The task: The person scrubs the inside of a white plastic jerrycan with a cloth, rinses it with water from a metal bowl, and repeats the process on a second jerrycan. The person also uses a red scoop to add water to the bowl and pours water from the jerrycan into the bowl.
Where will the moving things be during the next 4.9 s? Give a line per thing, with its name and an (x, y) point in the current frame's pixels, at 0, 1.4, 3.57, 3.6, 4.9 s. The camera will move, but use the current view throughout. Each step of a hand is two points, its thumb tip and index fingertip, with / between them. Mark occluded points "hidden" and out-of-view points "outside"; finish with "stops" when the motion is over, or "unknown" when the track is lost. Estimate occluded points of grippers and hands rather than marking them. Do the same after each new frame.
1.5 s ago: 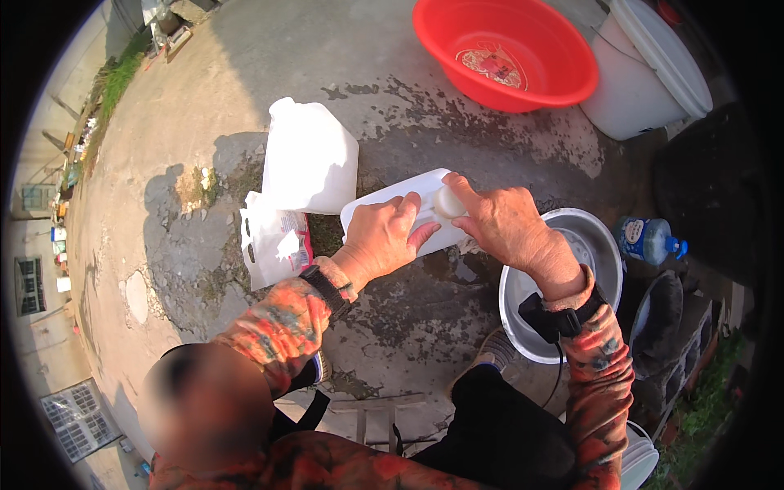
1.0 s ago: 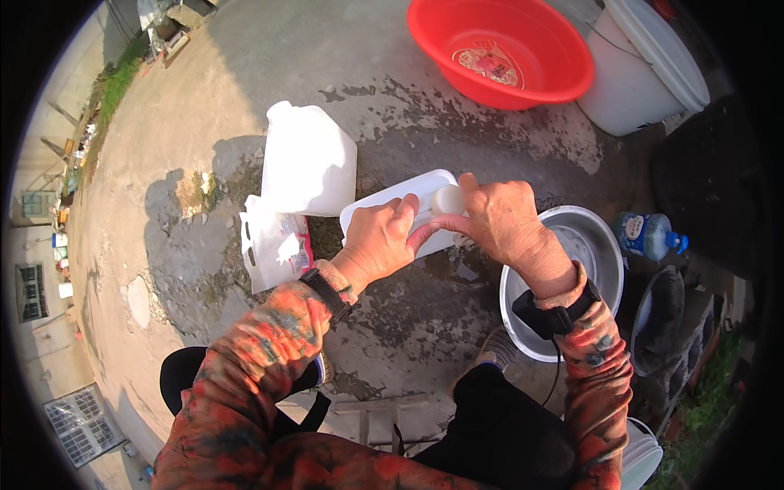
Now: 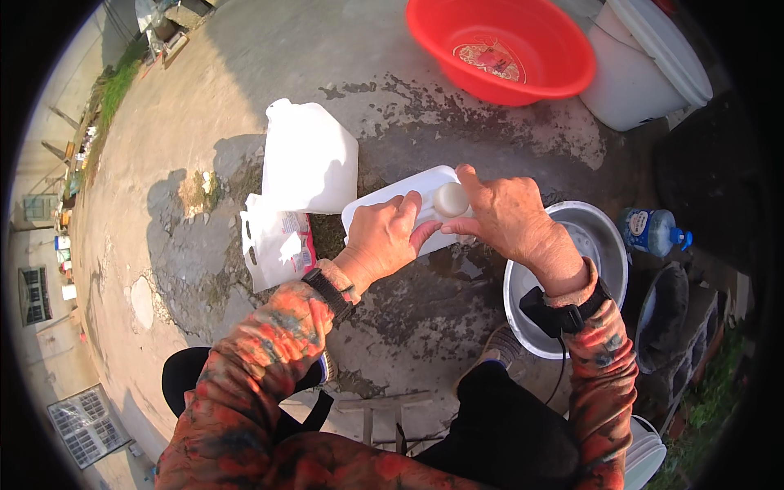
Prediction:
white plastic jerrycan: (409, 211) (417, 216) (452, 152) (452, 150) (449, 173)
white screw cap: (451, 198) (427, 191) (414, 105) (414, 103) (355, 98)
off-white cloth: hidden (540, 263) (436, 125) (435, 124) (487, 185)
left hand: (433, 225)/(414, 208) (426, 218)/(403, 202) (414, 135)/(438, 138) (413, 133)/(438, 137) (355, 115)/(353, 157)
right hand: (446, 219)/(468, 186) (543, 274)/(545, 255) (432, 191)/(426, 148) (433, 193)/(427, 150) (470, 238)/(476, 210)

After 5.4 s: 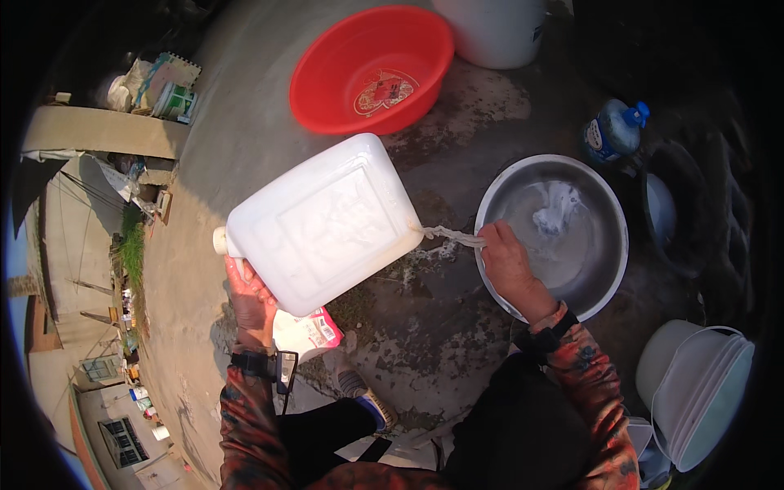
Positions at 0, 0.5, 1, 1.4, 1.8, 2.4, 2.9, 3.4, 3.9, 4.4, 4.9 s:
white plastic jerrycan: (321, 224) (202, 244) (207, 382) (249, 420) (264, 463) outside outside outside outside outside hidden
white screw cap: (220, 240) (120, 288) (167, 389) (210, 422) (232, 467) outside outside outside hidden hidden hidden
off-white cloth: (456, 236) (518, 253) (529, 267) (534, 281) hidden hidden hidden hidden hidden (555, 267) (530, 282)
left hand: (222, 258)/(249, 245) (127, 305)/(149, 315) (172, 396)/(188, 404) (218, 432)/(232, 438) (239, 477)/(251, 482) outside outside outside outside (182, 411)/(189, 414) (260, 266)/(250, 260)
right hand: (487, 248)/(485, 240) (536, 270)/(530, 258) (557, 267)/(551, 260) (573, 268)/(568, 259) (576, 242)/(578, 234) (557, 232)/(562, 221) (544, 236)/(553, 224) (543, 236)/(554, 225) (559, 233)/(573, 223) (594, 232)/(594, 221) (569, 258)/(563, 252)

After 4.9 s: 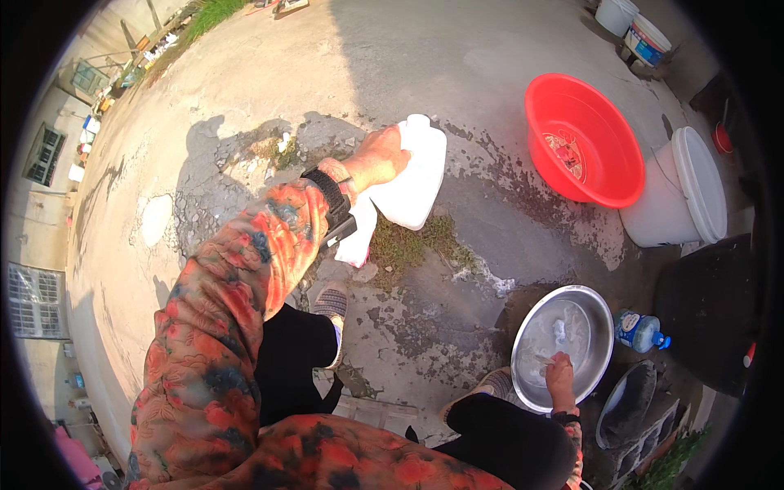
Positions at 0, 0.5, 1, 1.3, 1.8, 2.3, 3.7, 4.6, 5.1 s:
white plastic jerrycan: (410, 175) (408, 177) (431, 237) (440, 260) (437, 264) (435, 266) (468, 288) (463, 272) (471, 274)
steel wool scrubber: hidden (562, 330) (562, 330) (562, 330) (564, 338) (563, 318) (554, 336) (563, 351) (563, 347)
left hand: (405, 154)/(393, 137) (392, 152)/(387, 145) (413, 218)/(407, 218) (434, 253)/(425, 251) (433, 263)/(429, 255) (430, 266)/(431, 253) (434, 268)/(443, 271) (445, 265)/(440, 263) (450, 271)/(449, 264)
right hand: (552, 366)/(553, 359) (548, 366)/(556, 359) (523, 352)/(530, 341) (535, 359)/(537, 353) (544, 344)/(545, 329) (553, 328)/(559, 307) (551, 338)/(551, 332) (565, 350)/(563, 345) (553, 347)/(561, 338)

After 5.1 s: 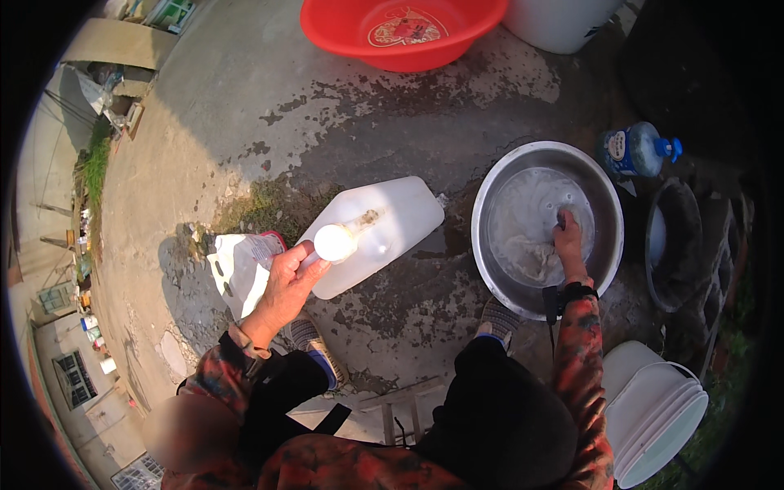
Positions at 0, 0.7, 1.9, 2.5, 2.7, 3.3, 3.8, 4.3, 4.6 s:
white plastic jerrycan: (371, 234) (368, 229) (362, 224) (345, 240) (344, 241) (351, 241) (343, 240) (336, 213) (317, 218)
off-white cloth: (529, 257) (521, 255) (504, 212) (474, 215) (386, 216) (470, 229) (491, 217) (327, 239) (344, 230)
steel wool scrubber: (562, 218) hidden (541, 232) stops
left hand: (324, 262)/(328, 251) (320, 250)/(327, 243) (322, 256)/(327, 254) (355, 287)/(346, 275) (360, 295)/(353, 282) (361, 302)/(352, 287) (336, 258)/(323, 250) (303, 223)/(317, 216) (290, 218)/(303, 208)
right hand: (554, 224)/(557, 209) (520, 253)/(533, 238) (530, 215)/(532, 203) (483, 221)/(476, 204) (410, 263)/(391, 231) (506, 240)/(498, 225) (509, 238)/(505, 218) (374, 254)/(344, 229) (387, 277)/(364, 262)

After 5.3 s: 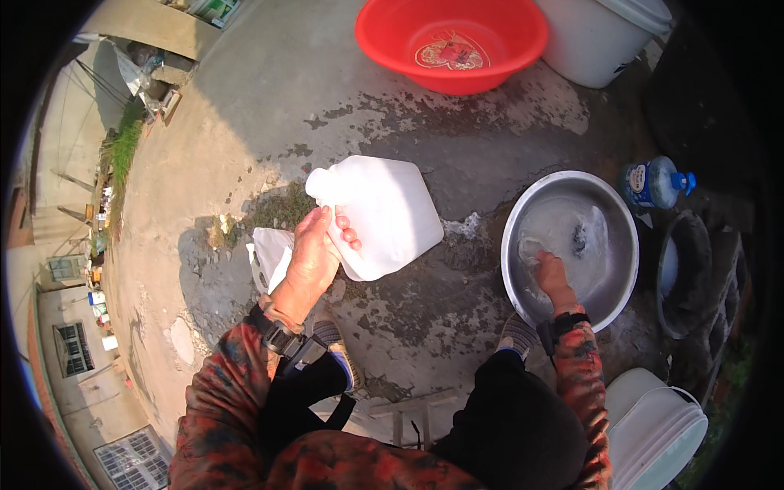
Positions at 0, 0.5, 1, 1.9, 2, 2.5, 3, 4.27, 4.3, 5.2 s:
white plastic jerrycan: (377, 216) (377, 229) (398, 229) (388, 252) (391, 251) (396, 261) (383, 246) (371, 249) (373, 248) (371, 229)
off-white cloth: (532, 251) (381, 218) (530, 229) (413, 240) (388, 223) (408, 245) (525, 238) (545, 254) (539, 256) (543, 237)
left hand: (328, 208)/(343, 209) (354, 215)/(378, 211) (367, 227)/(376, 224) (402, 303)/(399, 292) (402, 306)/(398, 299) (394, 326)/(397, 326) (388, 328)/(383, 330) (367, 260)/(363, 250) (366, 256)/(361, 247) (339, 219)/(337, 230)
right hand: (538, 263)/(537, 251) (403, 234)/(381, 207) (539, 238)/(537, 228) (440, 252)/(420, 237) (416, 260)/(395, 239) (427, 259)/(411, 231) (535, 255)/(537, 245) (548, 263)/(549, 246) (542, 268)/(540, 252) (564, 265)/(564, 252)

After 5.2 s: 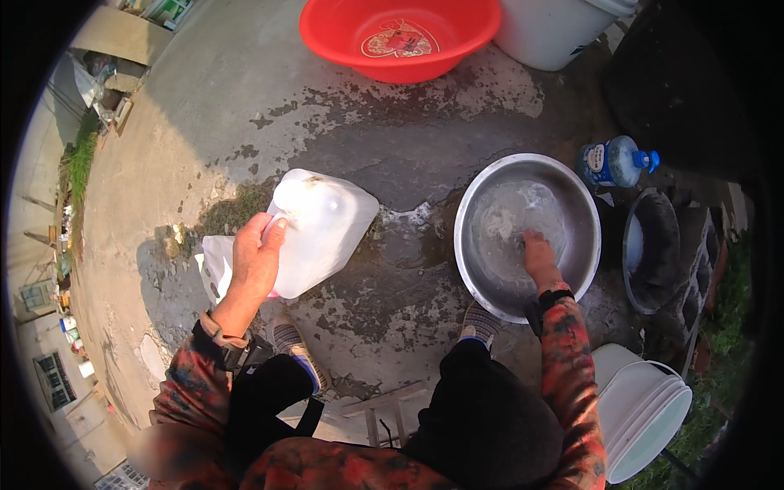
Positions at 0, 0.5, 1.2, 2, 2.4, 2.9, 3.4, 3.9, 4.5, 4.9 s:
white plastic jerrycan: (317, 229) (321, 235) (311, 228) (307, 225) stops
off-white cloth: (500, 222) (503, 222) (496, 215) (509, 245) (499, 260) (499, 268) hidden hidden hidden hidden
steel wool scrubber: (528, 238) (514, 231) (511, 245) (507, 260) (495, 268) (488, 277) hidden hidden hidden hidden
stainless steel bowl: (528, 238) (528, 238) (528, 238) (528, 238) (528, 238) (528, 238) (528, 238) (530, 232) (538, 179) (565, 148)
left hand: (284, 221)/(282, 233) (283, 221)/(286, 233) (275, 212)/(280, 223) (273, 209)/(279, 220) (273, 204)/(281, 216) (272, 203)/(282, 214) (271, 204)/(282, 215) (273, 206)/(276, 225) stops
right hand: (524, 248)/(523, 235) (508, 237)/(515, 220) (486, 234)/(486, 216) (511, 244)/(514, 242) (503, 249)/(501, 236) (499, 248)/(493, 242) (500, 234)/(499, 258) (466, 255)/(480, 241) (564, 159)/(554, 150) (632, 172)/(635, 160)

